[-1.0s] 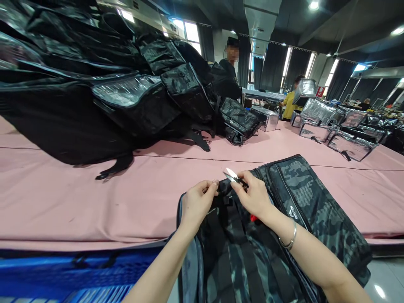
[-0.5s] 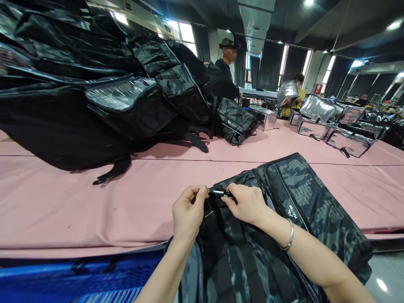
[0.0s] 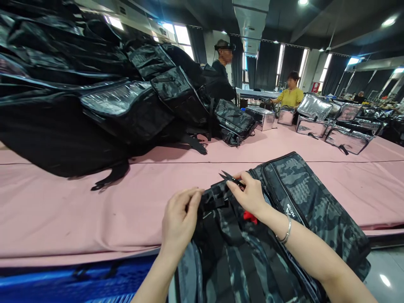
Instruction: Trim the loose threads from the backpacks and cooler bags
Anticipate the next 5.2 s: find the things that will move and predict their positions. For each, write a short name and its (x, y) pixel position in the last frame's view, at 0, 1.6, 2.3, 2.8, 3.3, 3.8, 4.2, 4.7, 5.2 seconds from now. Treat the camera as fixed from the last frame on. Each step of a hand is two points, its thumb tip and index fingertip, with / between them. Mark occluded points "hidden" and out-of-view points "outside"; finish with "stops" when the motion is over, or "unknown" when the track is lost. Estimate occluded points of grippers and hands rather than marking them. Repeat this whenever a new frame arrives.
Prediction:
dark camouflage backpack: (266, 237) (254, 215) (242, 206) stops
thread snips with red handle: (236, 182) (302, 250) (283, 234) (278, 259) (276, 259) (276, 264) (274, 265) (288, 268) (276, 271)
left hand: (203, 195)/(201, 192) (216, 256)/(200, 224) (234, 242)/(232, 239) (243, 272)/(247, 264) (239, 269)/(244, 265) (241, 269)/(245, 264) (243, 272)/(247, 267) (242, 270)/(248, 268) (243, 275)/(247, 257)
right hand: (229, 183)/(231, 183) (288, 246)/(284, 236) (272, 229)/(271, 227) (260, 259)/(259, 262) (274, 267)/(270, 249) (275, 266)/(267, 252) (270, 268)/(265, 254) (281, 258)/(279, 244) (260, 255)/(263, 265)

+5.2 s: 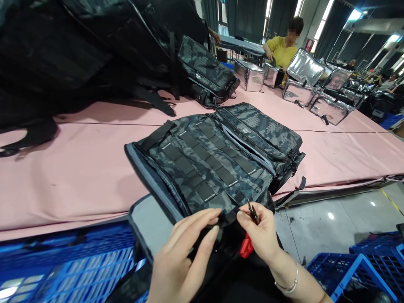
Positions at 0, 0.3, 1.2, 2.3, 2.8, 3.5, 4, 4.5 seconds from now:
thread snips with red handle: (252, 226) (247, 224) (237, 220) (253, 228) (239, 232) (257, 208) (260, 207) (269, 223)
left hand: (216, 233)/(222, 217) (210, 224)/(207, 224) (200, 227)/(199, 217) (206, 234)/(208, 234) (204, 236)/(207, 228) (202, 231)/(203, 224) (231, 211)/(232, 201) (220, 249)/(223, 244)
right hand: (236, 214)/(239, 222) (237, 216)/(234, 209) (238, 222)/(232, 217) (242, 218)/(244, 227) (225, 238)/(226, 223) (247, 201)/(249, 192) (251, 200)/(251, 191) (261, 223)/(261, 213)

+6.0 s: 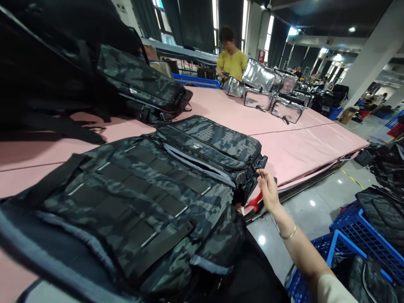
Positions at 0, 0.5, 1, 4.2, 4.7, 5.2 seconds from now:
dark camouflage backpack: (148, 206) (152, 175) (156, 184) (133, 206) (136, 207) (169, 196)
thread snips with red handle: (259, 192) (269, 195) (235, 238) hidden hidden (256, 210)
right hand: (260, 180)/(255, 174) (269, 184)/(264, 183) (227, 235)/(229, 226) unknown

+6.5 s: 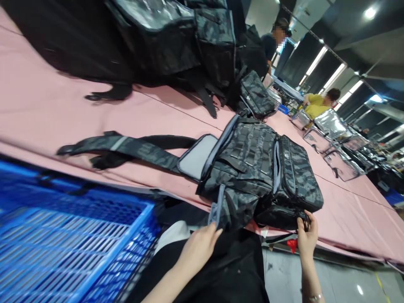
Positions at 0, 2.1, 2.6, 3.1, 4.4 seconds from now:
dark camouflage backpack: (259, 177) (279, 149) (293, 157) (292, 156) (268, 145)
thread snips with red handle: (300, 233) (344, 173) (350, 180) (351, 182) (324, 181)
left hand: (217, 229)/(218, 232) (275, 218)/(272, 209) (308, 142)/(308, 138) (314, 144)/(305, 145) (328, 160)/(310, 162)
right hand: (301, 219)/(305, 213) (346, 161)/(344, 164) (349, 165)/(350, 174) (348, 165)/(350, 175) (327, 182)/(326, 184)

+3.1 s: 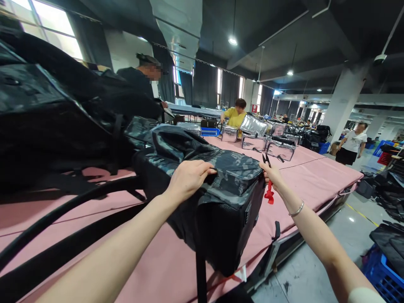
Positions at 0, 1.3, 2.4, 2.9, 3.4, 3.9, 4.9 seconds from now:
dark camouflage backpack: (202, 194) (140, 218) stops
thread snips with red handle: (268, 174) (236, 199) (238, 197) (234, 199) stops
left hand: (214, 170)/(213, 172) (227, 180)/(216, 191) stops
right hand: (258, 163)/(266, 169) (239, 198)/(239, 200) (241, 198)/(242, 200) (238, 199)/(240, 200) stops

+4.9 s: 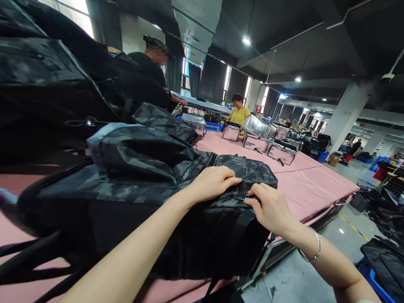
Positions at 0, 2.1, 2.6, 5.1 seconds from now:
dark camouflage backpack: (155, 206) (202, 205) (187, 206) (225, 225)
thread snips with red handle: (246, 197) outside outside (294, 252)
left hand: (241, 179)/(230, 188) outside outside unknown
right hand: (250, 198)/(250, 199) outside outside (292, 236)/(289, 235)

